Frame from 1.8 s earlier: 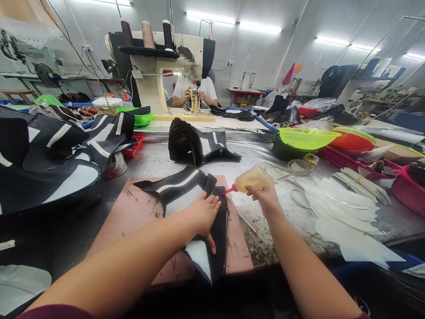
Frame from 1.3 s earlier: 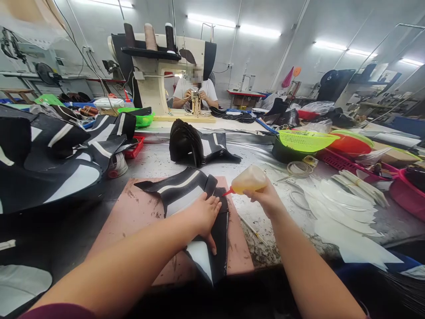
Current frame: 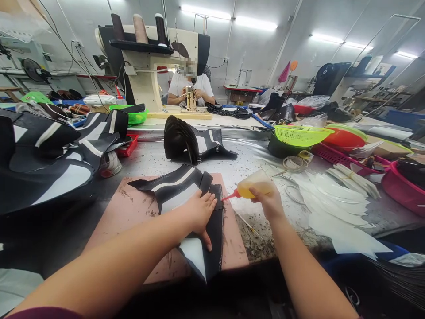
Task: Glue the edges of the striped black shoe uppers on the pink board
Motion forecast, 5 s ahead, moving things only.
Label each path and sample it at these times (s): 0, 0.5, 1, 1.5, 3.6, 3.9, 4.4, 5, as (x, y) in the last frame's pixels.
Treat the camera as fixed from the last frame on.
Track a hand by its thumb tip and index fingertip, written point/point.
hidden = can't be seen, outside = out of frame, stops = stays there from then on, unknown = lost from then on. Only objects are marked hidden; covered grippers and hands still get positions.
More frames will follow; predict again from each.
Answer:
striped black shoe upper: (191, 211) (192, 210) (193, 209) (193, 208) (145, 213) (140, 212) (139, 217) (143, 216)
glue squeeze bottle with red nozzle: (253, 186) (255, 194) (258, 213) (264, 225) (318, 209) (288, 182) (218, 177) (216, 176)
left hand: (210, 249)/(218, 201) (209, 252)/(218, 201) (205, 249)/(218, 201) (206, 251)/(219, 201) (154, 203)/(160, 199) (181, 231)/(187, 210) (164, 195)/(173, 196) (199, 222)/(191, 193)
right hand: (249, 189)/(256, 184) (253, 197)/(259, 192) (256, 215)/(260, 206) (264, 235)/(265, 220) (337, 212)/(312, 196) (300, 183)/(278, 174) (211, 184)/(223, 171) (208, 183)/(223, 173)

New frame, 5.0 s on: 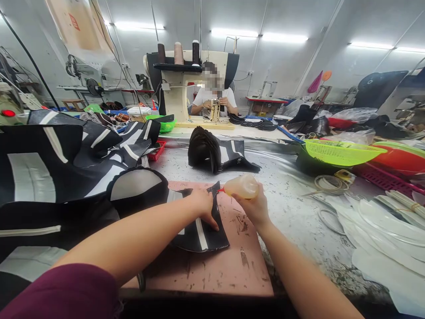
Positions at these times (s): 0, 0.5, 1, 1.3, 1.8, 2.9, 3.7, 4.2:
striped black shoe upper: (167, 217) (167, 217) (167, 217) (167, 217) (168, 217) (169, 216) (165, 217) (167, 241)
glue squeeze bottle with red nozzle: (240, 187) (242, 189) (241, 190) (242, 188) (248, 196) (260, 216) (296, 195) (320, 228)
left hand: (219, 232)/(212, 201) (218, 232)/(212, 197) (218, 233)/(212, 198) (217, 235)/(213, 198) (217, 234)/(213, 196) (218, 236)/(214, 195) (177, 200)/(187, 191) (181, 227)/(183, 223)
right hand: (233, 193)/(248, 184) (234, 193)/(250, 188) (235, 194)/(248, 189) (236, 193)/(248, 186) (244, 198)/(251, 188) (259, 221)/(260, 209) (299, 200)/(289, 193) (282, 242)/(269, 230)

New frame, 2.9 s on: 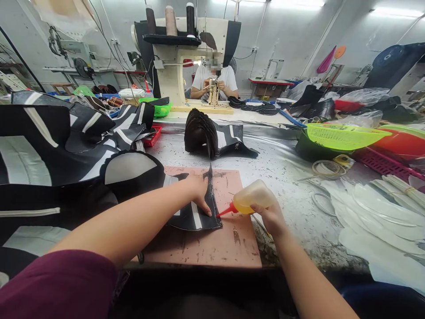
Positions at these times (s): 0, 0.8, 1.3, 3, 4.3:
striped black shoe upper: (163, 199) (159, 201) (160, 224) (179, 246) (180, 246)
glue squeeze bottle with red nozzle: (251, 198) (288, 177) (306, 209) stops
left hand: (211, 217)/(208, 180) (170, 184)/(181, 176) (174, 209)/(177, 206) (170, 221)/(178, 213) (181, 227)/(192, 221)
right hand: (250, 203)/(252, 192) (290, 183)/(281, 176) (271, 221)/(259, 211) (280, 273)/(267, 265) (265, 258)/(255, 251)

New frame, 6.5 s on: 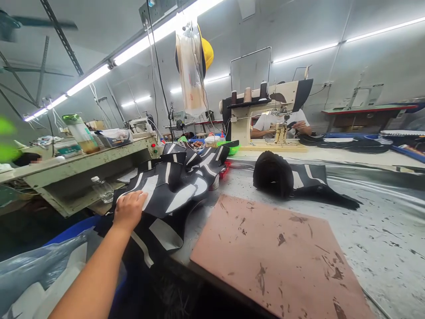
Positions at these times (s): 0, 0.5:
striped black shoe upper: (158, 191) (155, 201)
left hand: (140, 201)/(147, 196) (218, 265)/(225, 257)

